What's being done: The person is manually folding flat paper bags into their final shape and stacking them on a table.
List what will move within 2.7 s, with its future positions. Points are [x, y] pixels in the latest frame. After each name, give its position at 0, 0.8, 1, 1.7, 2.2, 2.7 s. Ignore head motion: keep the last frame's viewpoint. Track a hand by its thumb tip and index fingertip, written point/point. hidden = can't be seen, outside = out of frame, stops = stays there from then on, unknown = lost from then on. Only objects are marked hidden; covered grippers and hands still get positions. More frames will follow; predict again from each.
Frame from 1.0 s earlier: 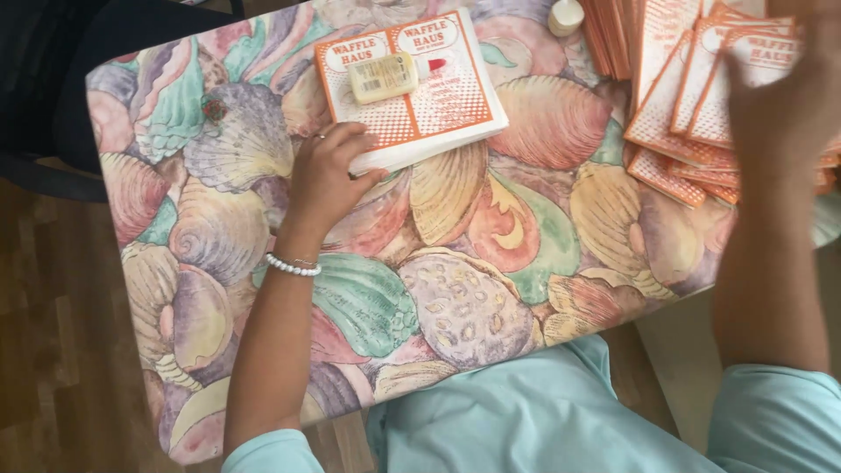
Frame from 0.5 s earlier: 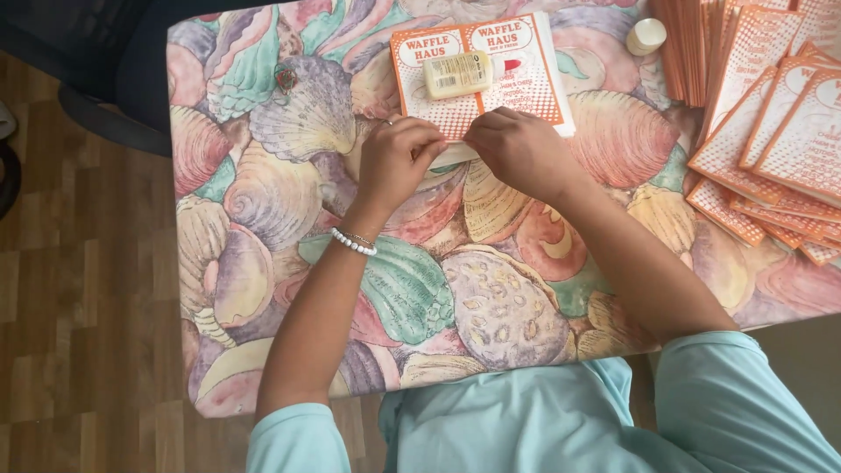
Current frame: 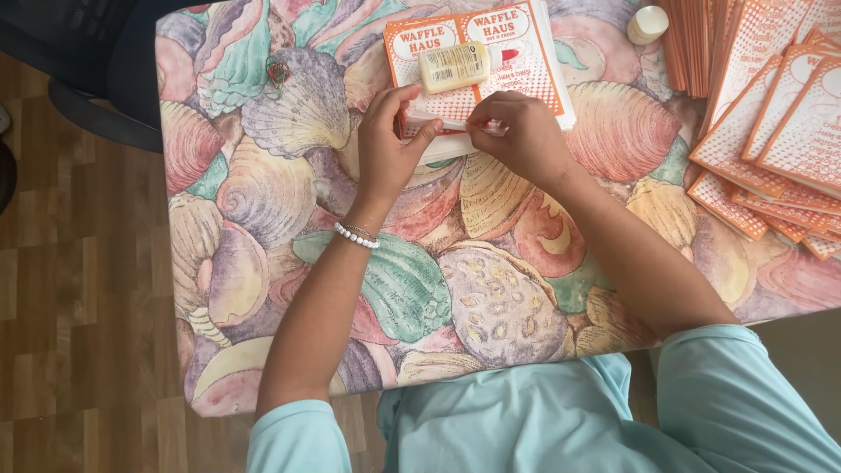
left hand: [439, 121]/[423, 93] [433, 126]/[426, 116] [434, 123]/[428, 116] [433, 129]/[429, 119] [432, 125]/[432, 119] [423, 119]/[404, 73]
right hand: [472, 128]/[470, 127] [474, 126]/[463, 125] [459, 134]/[456, 126] [462, 127]/[464, 120] [457, 129]/[460, 123] [465, 124]/[463, 78]

